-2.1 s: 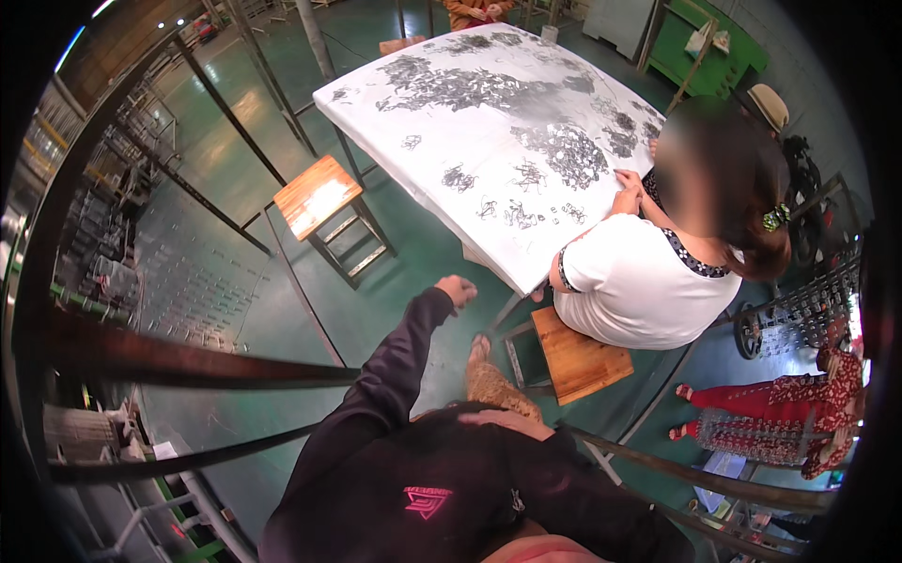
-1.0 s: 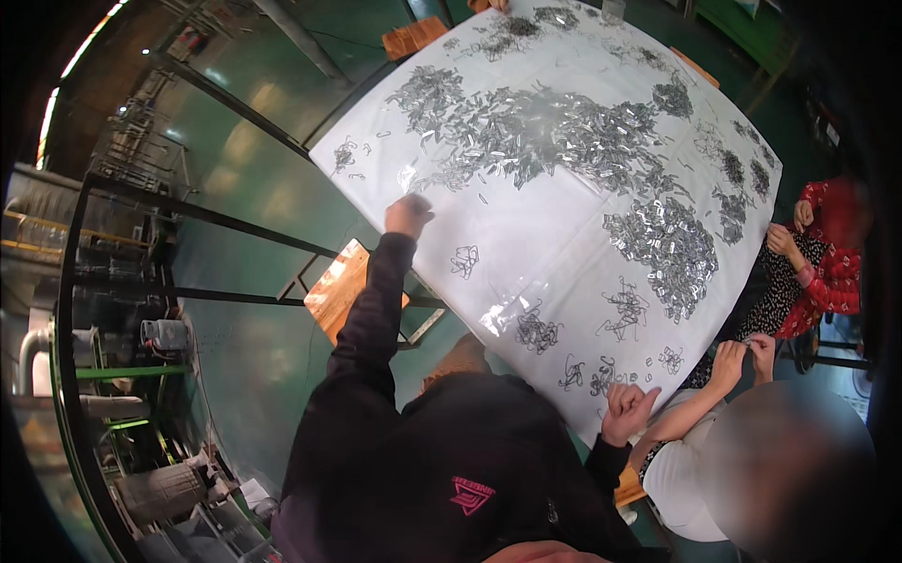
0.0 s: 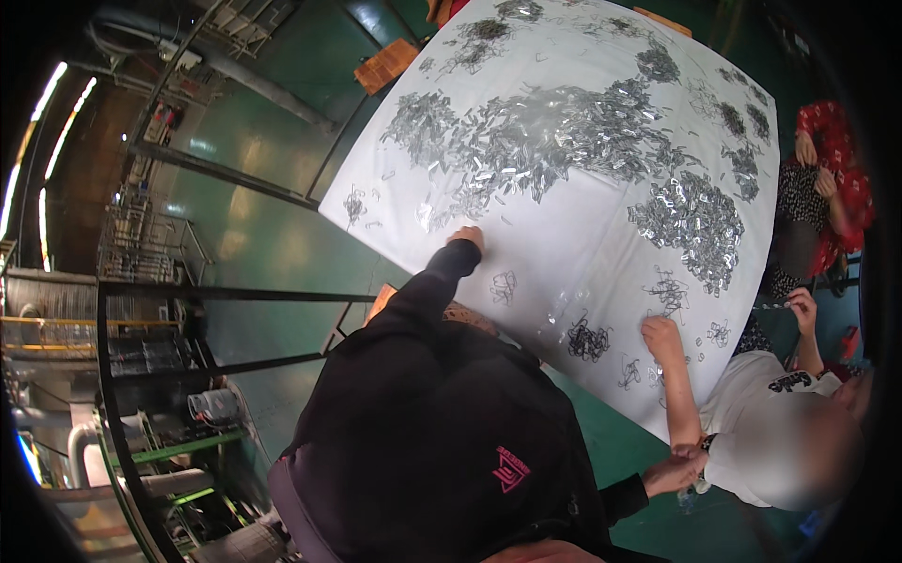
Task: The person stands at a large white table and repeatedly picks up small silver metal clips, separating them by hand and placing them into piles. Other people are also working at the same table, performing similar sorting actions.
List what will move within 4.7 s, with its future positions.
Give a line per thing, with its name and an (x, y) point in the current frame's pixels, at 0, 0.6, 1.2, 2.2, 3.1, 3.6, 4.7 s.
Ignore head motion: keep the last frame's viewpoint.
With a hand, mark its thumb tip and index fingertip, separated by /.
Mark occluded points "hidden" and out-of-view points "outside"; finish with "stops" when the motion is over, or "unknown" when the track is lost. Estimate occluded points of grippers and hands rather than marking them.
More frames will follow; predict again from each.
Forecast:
tangled bundle of dark wire hooks: (488, 30) (488, 30) (488, 30) (469, 9) (440, 14) (414, 74) (350, 111)
left hand: (479, 241)/(471, 240) (441, 236)/(429, 232) (489, 60)/(485, 40) (475, 11)/(468, 5) (450, 7)/outside (429, 70)/(437, 47) (361, 114)/(366, 87)
right hand: (711, 457)/(691, 455) (586, 281)/(585, 284) (541, 223)/(549, 202) (533, 211)/(540, 194) (550, 219)/(553, 207) (518, 224)/(518, 221) (520, 177)/(531, 163)

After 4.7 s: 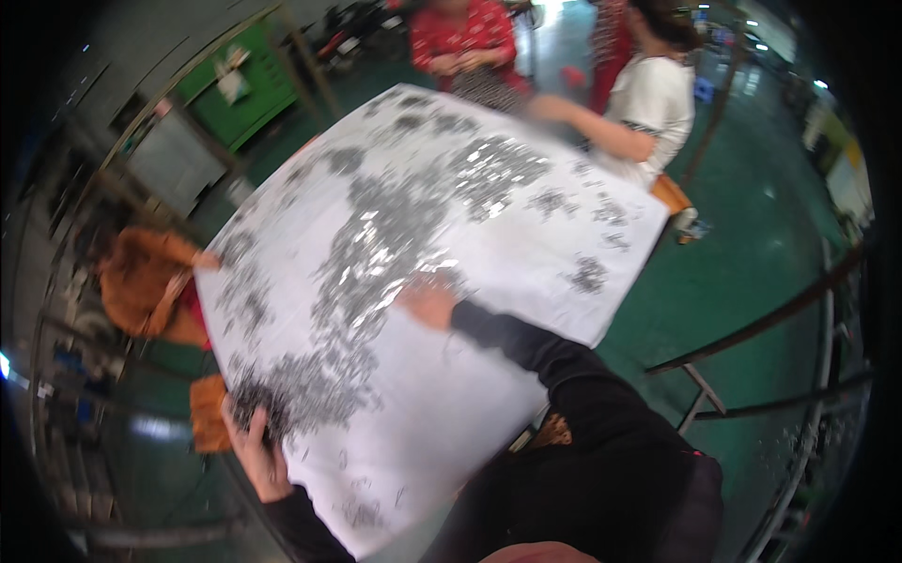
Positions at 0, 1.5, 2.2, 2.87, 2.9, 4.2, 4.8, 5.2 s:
tangled bundle of dark wire hooks: (257, 403) (297, 389) (325, 402) (413, 392) (412, 389) (399, 366) stops
small linked metal hooks and clips: hidden hidden hidden hidden hidden hidden (493, 377) (539, 365)
left hand: (263, 409)/(234, 385) (300, 392)/(269, 367) (337, 415)/(308, 388) (414, 386)/(414, 373) (411, 382)/(411, 368) (416, 413)/(412, 414) (489, 372)/(493, 368) (534, 369)/(535, 364)
right hand: (409, 315)/(398, 300) (431, 368)/(411, 357) (436, 355)/(422, 327) (467, 295)/(464, 295) (466, 292)/(462, 293) (456, 350)/(450, 345) (503, 377)/(491, 370) (546, 376)/(540, 363)

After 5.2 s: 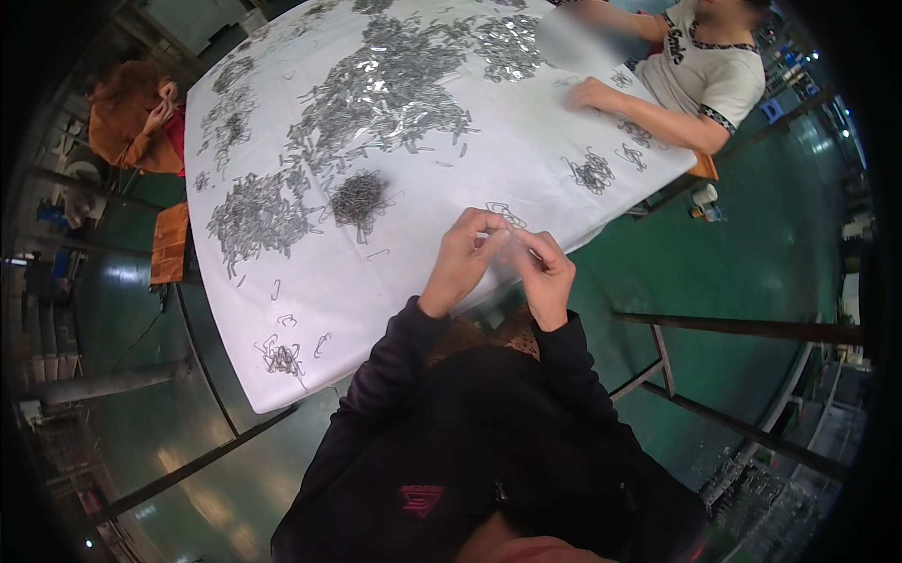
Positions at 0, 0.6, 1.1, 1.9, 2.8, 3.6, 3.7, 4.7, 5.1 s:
small linked metal hooks and clips: (510, 232) hidden hidden (603, 253) (730, 299) (589, 295) (589, 296) (614, 275) (600, 308)
left hand: (503, 233)/(506, 229) (500, 245)/(503, 241) (498, 229)/(499, 225) (587, 257)/(585, 247) (598, 259)/(599, 256) (575, 297)/(577, 292) (577, 297)/(578, 293) (384, 255)/(381, 249) (451, 232)/(454, 225)
right hand: (514, 248)/(513, 230) (462, 165)/(452, 157) (484, 176)/(474, 162) (610, 256)/(617, 239) (732, 305)/(741, 298) (593, 304)/(603, 291) (594, 306)/(602, 292) (625, 272)/(627, 258) (613, 298)/(617, 287)

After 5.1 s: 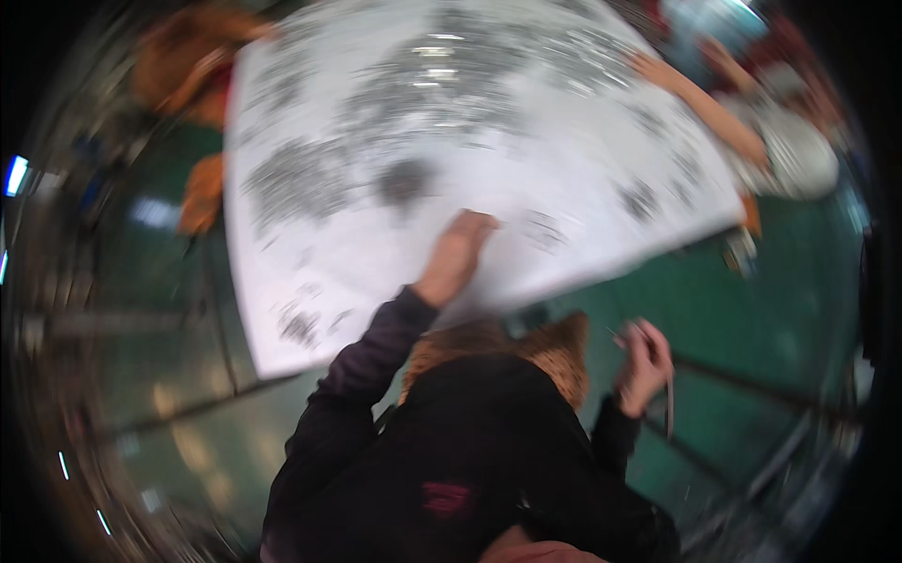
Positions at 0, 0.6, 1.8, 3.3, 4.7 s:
small linked metal hooks and clips: (620, 338) (619, 321) hidden (613, 301) (613, 298)
left hand: (490, 234)/(494, 227) (613, 320)/(615, 312) (587, 317)/(585, 311) (594, 296)/(598, 270) (604, 301)/(607, 292)
right hand: (635, 330)/(641, 320) (607, 333)/(618, 323) (553, 179)/(541, 166) (626, 307)/(639, 298) (609, 309)/(617, 299)

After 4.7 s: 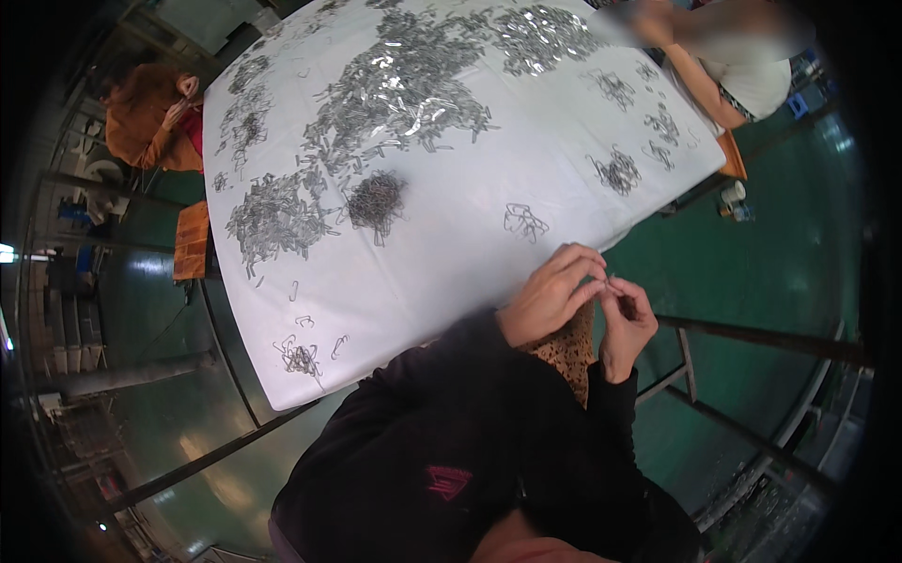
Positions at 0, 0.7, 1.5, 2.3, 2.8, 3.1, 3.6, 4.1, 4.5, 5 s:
left hand: (596, 285)/(597, 275) (578, 314)/(579, 307) (575, 300)/(576, 294) (533, 308)/(536, 295) (536, 315)/(539, 303) (539, 317)/(540, 309) (571, 316)/(572, 310) (566, 304)/(564, 297) (562, 307)/(561, 302) (564, 317)/(563, 310)
right hand: (605, 291)/(611, 280) (457, 123)/(446, 116) (456, 115)/(457, 114) (437, 129)/(437, 128) (440, 127)/(437, 124) (438, 122)/(435, 118) (642, 105)/(641, 99) (454, 123)/(449, 101) (516, 159)/(499, 138) (510, 158)/(503, 152)

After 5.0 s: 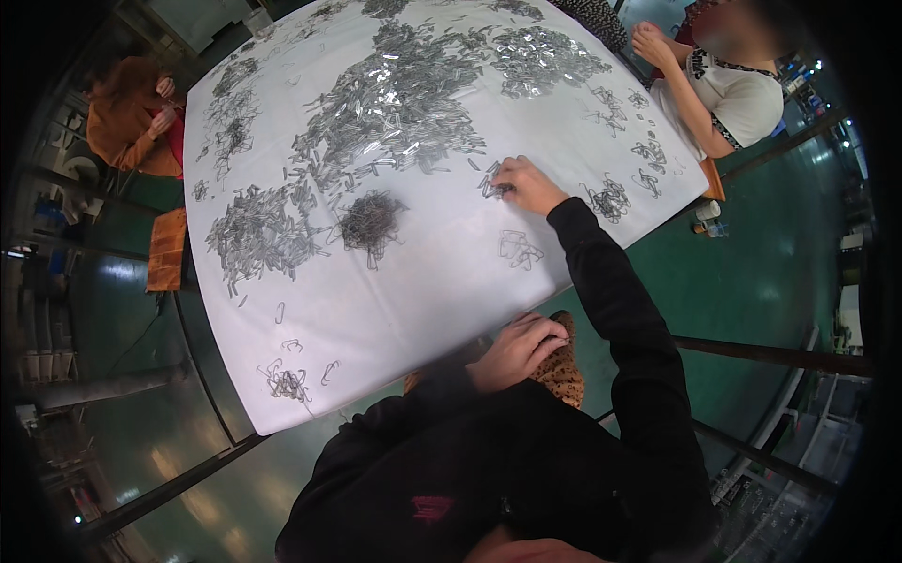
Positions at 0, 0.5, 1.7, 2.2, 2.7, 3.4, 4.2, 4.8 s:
small linked metal hooks and clips: hidden hidden (601, 308) (607, 301) (610, 313) (617, 304) (617, 324) (597, 318)
left hand: (560, 343)/(559, 336) (565, 337)/(565, 329) (587, 316)/(587, 306) (524, 194)/(520, 190) (512, 172)/(513, 165) (494, 175)/(493, 169) (367, 235)/(365, 203) (361, 216)/(350, 185)
right hand: (505, 183)/(498, 176) (540, 176)/(536, 173) (611, 309)/(618, 294) (615, 306)/(620, 297) (616, 314)/(622, 307) (624, 309)/(630, 301) (625, 321)/(633, 311) (613, 318)/(621, 308)

